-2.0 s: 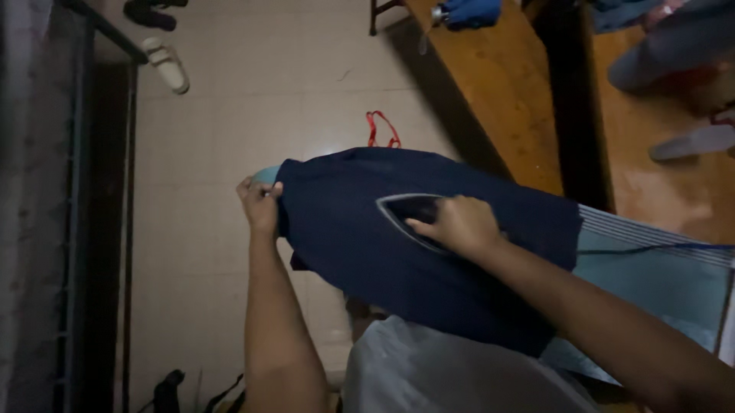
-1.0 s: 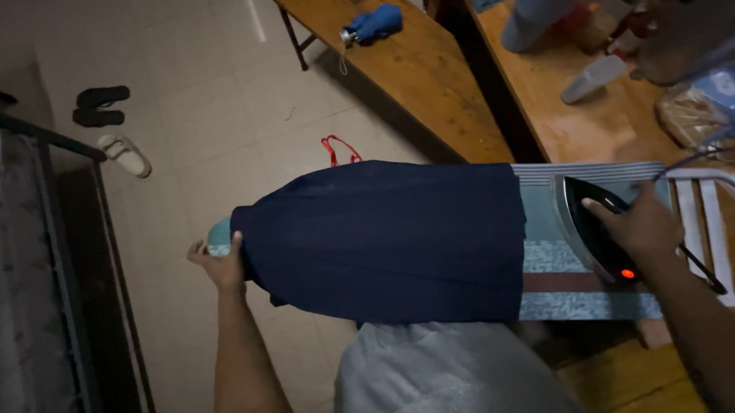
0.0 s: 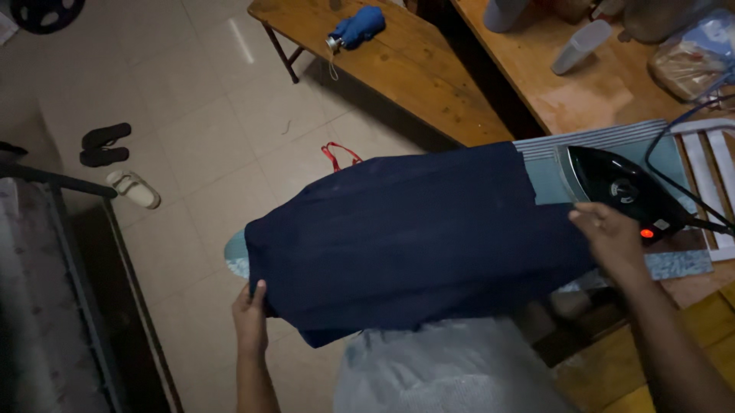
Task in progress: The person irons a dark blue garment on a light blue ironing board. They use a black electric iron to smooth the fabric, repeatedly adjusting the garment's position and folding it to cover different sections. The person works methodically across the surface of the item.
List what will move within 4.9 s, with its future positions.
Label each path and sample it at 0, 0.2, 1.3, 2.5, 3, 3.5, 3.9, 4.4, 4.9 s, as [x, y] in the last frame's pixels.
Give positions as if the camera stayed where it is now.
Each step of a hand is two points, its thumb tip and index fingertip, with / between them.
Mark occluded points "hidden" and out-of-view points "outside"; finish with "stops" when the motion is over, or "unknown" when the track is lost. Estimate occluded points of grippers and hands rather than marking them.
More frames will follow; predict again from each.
left hand: [263, 280]/[269, 277] [269, 282]/[274, 282] [406, 297]/[420, 270] [385, 253]/[385, 237] [444, 270]/[437, 239] [309, 252]/[281, 239] [272, 268]/[261, 276] [415, 301]/[411, 264] [455, 275]/[452, 239]
right hand: [573, 217]/[574, 211] [556, 222]/[557, 216] [547, 244]/[535, 234] [537, 227]/[536, 217] [537, 216]/[536, 211] [465, 244]/[460, 210] [466, 244]/[461, 211] [572, 195]/[597, 158] [589, 189]/[627, 206]

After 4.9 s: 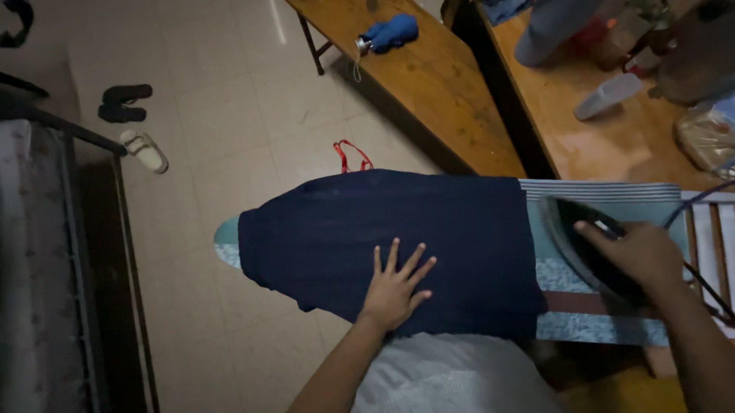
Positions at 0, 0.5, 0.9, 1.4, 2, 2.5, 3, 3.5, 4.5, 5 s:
black electric iron: [599, 250] [495, 252] [463, 248] [395, 253] [392, 253] [481, 254] [348, 260] [299, 258] [317, 257] [458, 246]
dark blue garment: [397, 252] [397, 252] [383, 255] [381, 255] [381, 252] [379, 253] [375, 255] [375, 249] [380, 247] [385, 254]
left hand: [432, 294]/[434, 258] [358, 244]/[347, 214] [252, 255]/[240, 264] [248, 256]/[237, 259] [243, 253]/[230, 257] [240, 254]/[233, 258] [237, 257]/[231, 265] [236, 258]/[231, 266] [234, 251]/[232, 260] [234, 251]/[230, 258]
right hand: [578, 231]/[613, 254] [480, 279]/[504, 256] [446, 272]/[475, 253] [374, 278]/[405, 258] [371, 275]/[410, 265] [467, 275]/[501, 269] [323, 287]/[355, 268] [269, 281]/[303, 264] [284, 277]/[320, 262] [434, 250]/[471, 247]

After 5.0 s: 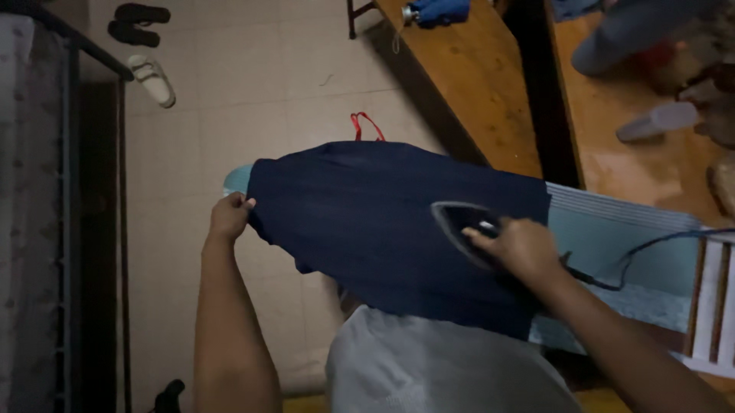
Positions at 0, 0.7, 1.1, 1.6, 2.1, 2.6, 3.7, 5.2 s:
black electric iron: [485, 239] [636, 263] [649, 260] stops
dark blue garment: [404, 234] [408, 229] [422, 225] [410, 219] [453, 226] [427, 215] [443, 230] [433, 229]
left hand: [253, 203]/[247, 209] [273, 208]/[252, 213] [302, 172]/[301, 172] [291, 194]/[277, 196] [306, 199]/[310, 192] [308, 194]/[301, 187] [317, 206]/[304, 200] [297, 222]/[287, 211]
right hand: [467, 238]/[504, 242] [591, 237]/[635, 225] [564, 189]/[581, 184] [523, 277]/[538, 286] [655, 219]/[656, 222] [512, 291]/[546, 294] [558, 177]/[575, 161] [566, 281]/[565, 289]

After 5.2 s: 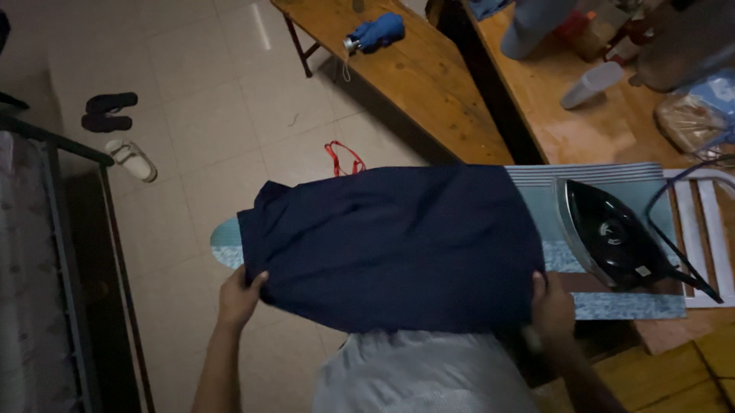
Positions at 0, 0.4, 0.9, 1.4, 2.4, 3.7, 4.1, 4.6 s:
black electric iron: [610, 234] [610, 234] [610, 234] [610, 234] [606, 277] [347, 284] [310, 283] [361, 281]
left hand: [266, 271]/[256, 262] [259, 252]/[247, 261] [251, 236]/[251, 229] [294, 247]/[278, 233] [404, 243]/[404, 241] [245, 254]/[235, 258] stops
right hand: [535, 273]/[539, 280] [513, 200]/[530, 195] [500, 176]/[500, 169] [516, 244]/[512, 234] [598, 259]/[631, 271] [319, 292]/[353, 276] [283, 292]/[315, 276] [345, 288]/[381, 275]

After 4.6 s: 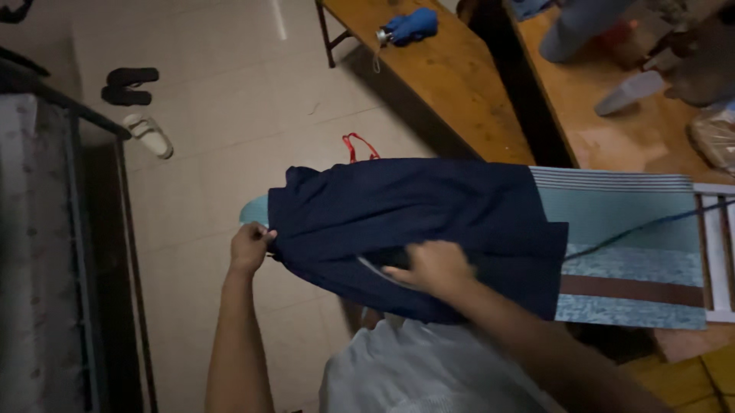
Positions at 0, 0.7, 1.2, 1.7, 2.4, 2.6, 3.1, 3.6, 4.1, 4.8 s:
black electric iron: [413, 268] [636, 280] [690, 251] stops
dark blue garment: [418, 239] [417, 242] [415, 246] [428, 235] [433, 233] [435, 235] [436, 236] [437, 236] [431, 236] [437, 238]
left hand: [274, 233]/[264, 235] [275, 237]/[266, 242] [276, 237]/[264, 240] [277, 232]/[272, 232] [347, 250]/[349, 242] [426, 286]/[444, 268] [472, 308]/[485, 282] [428, 274]/[428, 243] [289, 240]/[272, 231] [445, 260]/[452, 233]
right hand: [387, 275]/[422, 265] [612, 284]/[638, 271] [588, 187]/[609, 165] [535, 143]/[528, 140] [554, 206]/[555, 198] [561, 205]/[560, 197] [559, 212]/[560, 207] [555, 242]/[556, 232] [553, 243]/[558, 228] [559, 247]/[562, 241]

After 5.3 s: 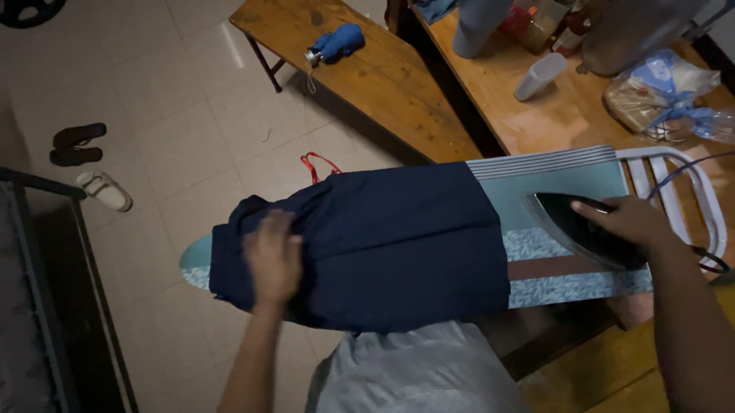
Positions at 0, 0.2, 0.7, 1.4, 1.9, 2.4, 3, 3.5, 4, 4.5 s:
black electric iron: [594, 231] [578, 235] [451, 263] [317, 275] [468, 274] [394, 277] [285, 293] [273, 296] [269, 286] [431, 283]
left hand: [296, 237]/[288, 214] [229, 258]/[196, 248] [216, 269]/[202, 264] [217, 269]/[203, 270] [219, 272]/[205, 275] [215, 274]/[201, 277] [220, 273]/[209, 275] [221, 274]/[211, 278] [221, 269]/[212, 276] [215, 269]/[205, 275]
right hand: [574, 208]/[600, 217] [565, 218]/[590, 226] [433, 265]/[470, 268] [288, 287]/[326, 273] [457, 275]/[490, 275] [381, 287]/[418, 287] [260, 306]/[301, 294] [250, 311]/[289, 294] [243, 300]/[282, 285] [422, 289]/[458, 287]

